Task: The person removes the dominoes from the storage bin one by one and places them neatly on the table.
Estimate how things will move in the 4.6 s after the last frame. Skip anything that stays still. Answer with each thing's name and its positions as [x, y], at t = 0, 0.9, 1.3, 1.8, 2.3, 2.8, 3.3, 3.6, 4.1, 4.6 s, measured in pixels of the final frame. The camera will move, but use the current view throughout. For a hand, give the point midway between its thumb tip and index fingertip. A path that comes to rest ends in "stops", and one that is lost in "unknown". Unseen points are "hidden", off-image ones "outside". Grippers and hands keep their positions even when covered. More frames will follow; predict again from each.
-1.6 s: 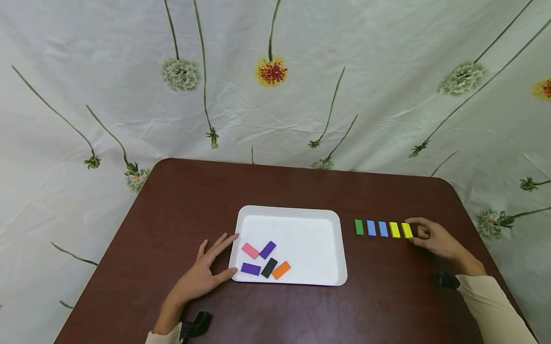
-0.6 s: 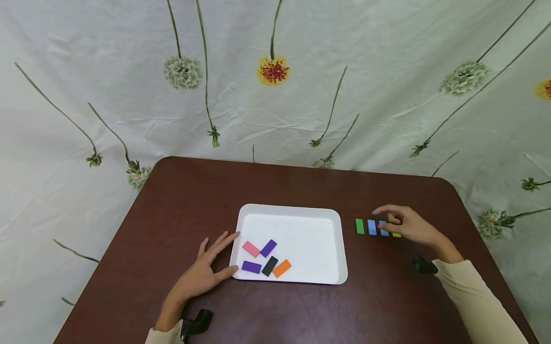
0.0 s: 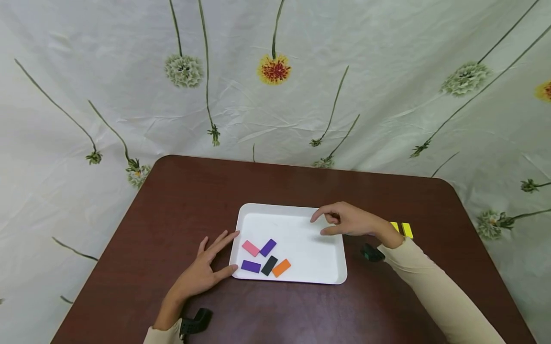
pink domino: [251, 248] [251, 248] [251, 248] [250, 249] [249, 248] [262, 235] [299, 219] [324, 224] [356, 245] [362, 252]
right hand: [304, 228] [240, 245] [241, 249] [241, 249] [239, 248] [251, 237] [288, 221] [312, 226] [344, 246] [350, 253]

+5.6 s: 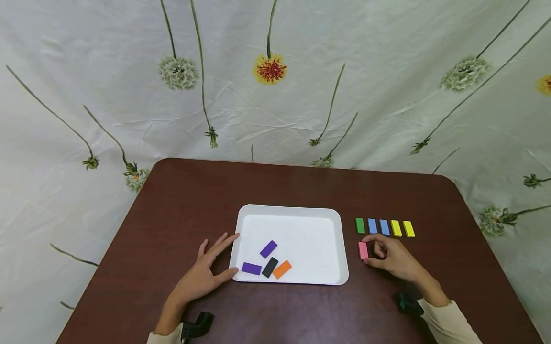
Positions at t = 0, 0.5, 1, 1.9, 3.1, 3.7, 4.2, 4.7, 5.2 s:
purple domino: [269, 248] [269, 248] [269, 248] [269, 248] [271, 245] [276, 237] [328, 227] [373, 244] [378, 250]
right hand: [352, 251] [352, 250] [332, 235] [260, 243] [260, 247] [265, 239] [314, 230] [360, 245] [365, 251]

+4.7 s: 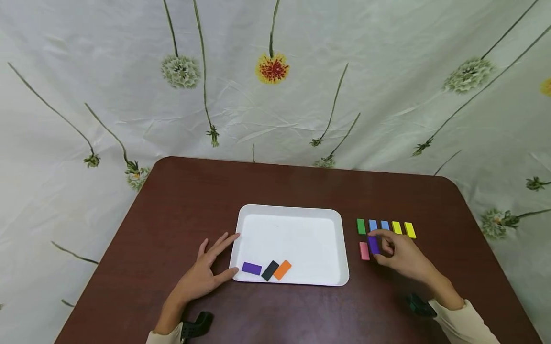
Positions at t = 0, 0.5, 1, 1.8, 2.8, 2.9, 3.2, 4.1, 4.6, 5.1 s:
purple domino: [251, 269] [251, 269] [251, 269] [251, 269] [251, 269] [251, 269] [251, 269] [251, 268] [251, 263] [254, 255]
right hand: [361, 246] [366, 252] [365, 251] [358, 245] [282, 241] [271, 244] [252, 251] [241, 268] [241, 264] [245, 255]

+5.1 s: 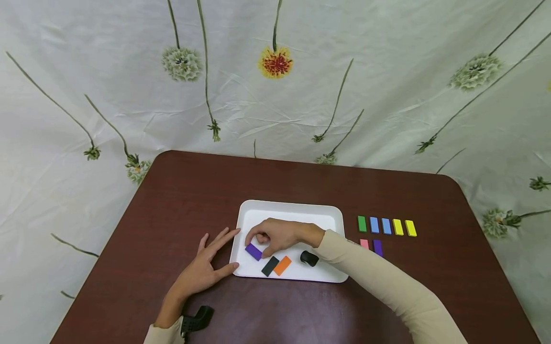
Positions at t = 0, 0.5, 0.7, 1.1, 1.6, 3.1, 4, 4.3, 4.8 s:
purple domino: [254, 251] [277, 234] [293, 228] [341, 228] [384, 244] [391, 246] stops
right hand: [245, 251] [266, 236] [282, 230] [330, 229] [372, 244] [378, 248] [299, 228] [273, 237] [257, 264]

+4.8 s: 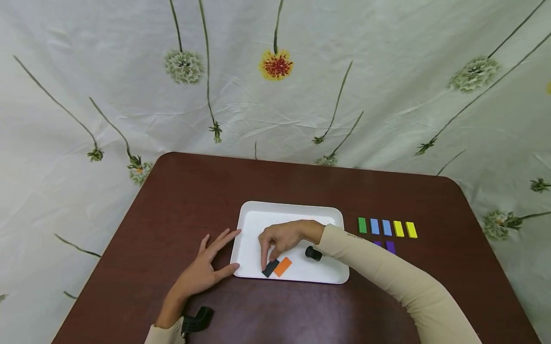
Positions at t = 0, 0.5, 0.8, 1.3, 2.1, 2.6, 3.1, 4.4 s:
black domino: [270, 268] [280, 251] [280, 251] [283, 246] [281, 240] [291, 227] [403, 249] [402, 245]
right hand: [257, 264] [267, 250] [270, 251] [274, 250] [272, 236] [283, 228] [387, 247] [275, 259]

